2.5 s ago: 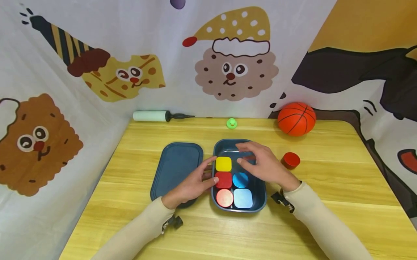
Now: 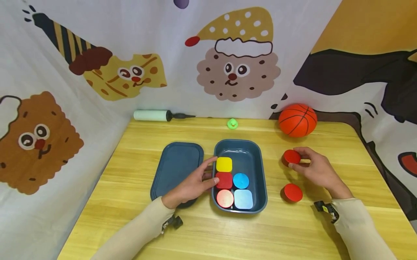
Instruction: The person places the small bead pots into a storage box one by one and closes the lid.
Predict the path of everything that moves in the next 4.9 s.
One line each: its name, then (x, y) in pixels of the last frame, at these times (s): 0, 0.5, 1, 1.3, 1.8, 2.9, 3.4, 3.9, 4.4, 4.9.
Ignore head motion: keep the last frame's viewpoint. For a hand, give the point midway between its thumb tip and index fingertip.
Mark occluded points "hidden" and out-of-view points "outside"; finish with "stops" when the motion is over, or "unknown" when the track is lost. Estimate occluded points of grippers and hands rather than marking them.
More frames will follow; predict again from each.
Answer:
round red bead pot: (291, 158) (283, 153) (268, 154) (258, 157) (245, 163) (240, 165) stops
right hand: (293, 158) (285, 153) (269, 154) (259, 159) (244, 165) (238, 167) (238, 167) (246, 164) (266, 161) (279, 170)

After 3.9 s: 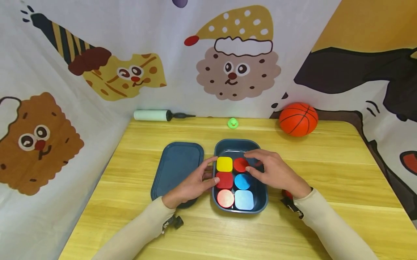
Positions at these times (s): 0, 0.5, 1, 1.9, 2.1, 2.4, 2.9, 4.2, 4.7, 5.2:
round red bead pot: (287, 194) (287, 194) (287, 194) (293, 192) (293, 192) (291, 188) (285, 173) (247, 147) (233, 147) (230, 149)
right hand: (246, 164) (266, 161) (279, 169) (289, 191) (289, 192) (289, 191) (281, 175) (244, 148) (231, 148) (228, 150)

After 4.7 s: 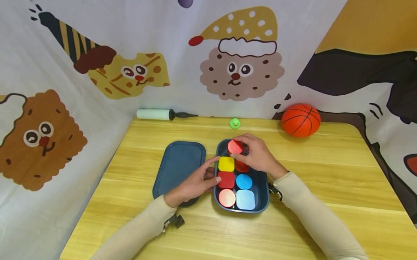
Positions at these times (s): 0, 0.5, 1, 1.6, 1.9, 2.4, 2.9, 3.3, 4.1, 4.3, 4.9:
left hand: (222, 169) (223, 169) (222, 169) (222, 169) (217, 167) (196, 166) (175, 166) (164, 167) (161, 169) (158, 168) (150, 168)
right hand: (233, 148) (231, 150) (232, 151) (239, 148) (240, 150) (220, 159) (193, 165) (186, 169) (197, 170) (198, 171) (195, 168)

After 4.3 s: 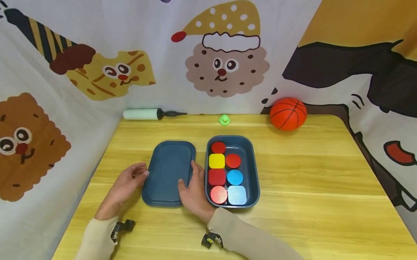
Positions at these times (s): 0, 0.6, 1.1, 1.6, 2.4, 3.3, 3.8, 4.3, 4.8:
dark blue storage box lid: (169, 173) (161, 170) (167, 162) (189, 158) (216, 157) (227, 134) (228, 148) (233, 160) (232, 167)
left hand: (147, 169) (138, 170) (140, 167) (163, 164) (189, 161) (198, 144) (197, 141) (203, 146) (208, 151)
right hand: (188, 170) (185, 167) (190, 163) (215, 153) (244, 135) (257, 134) (259, 147) (263, 157) (260, 161)

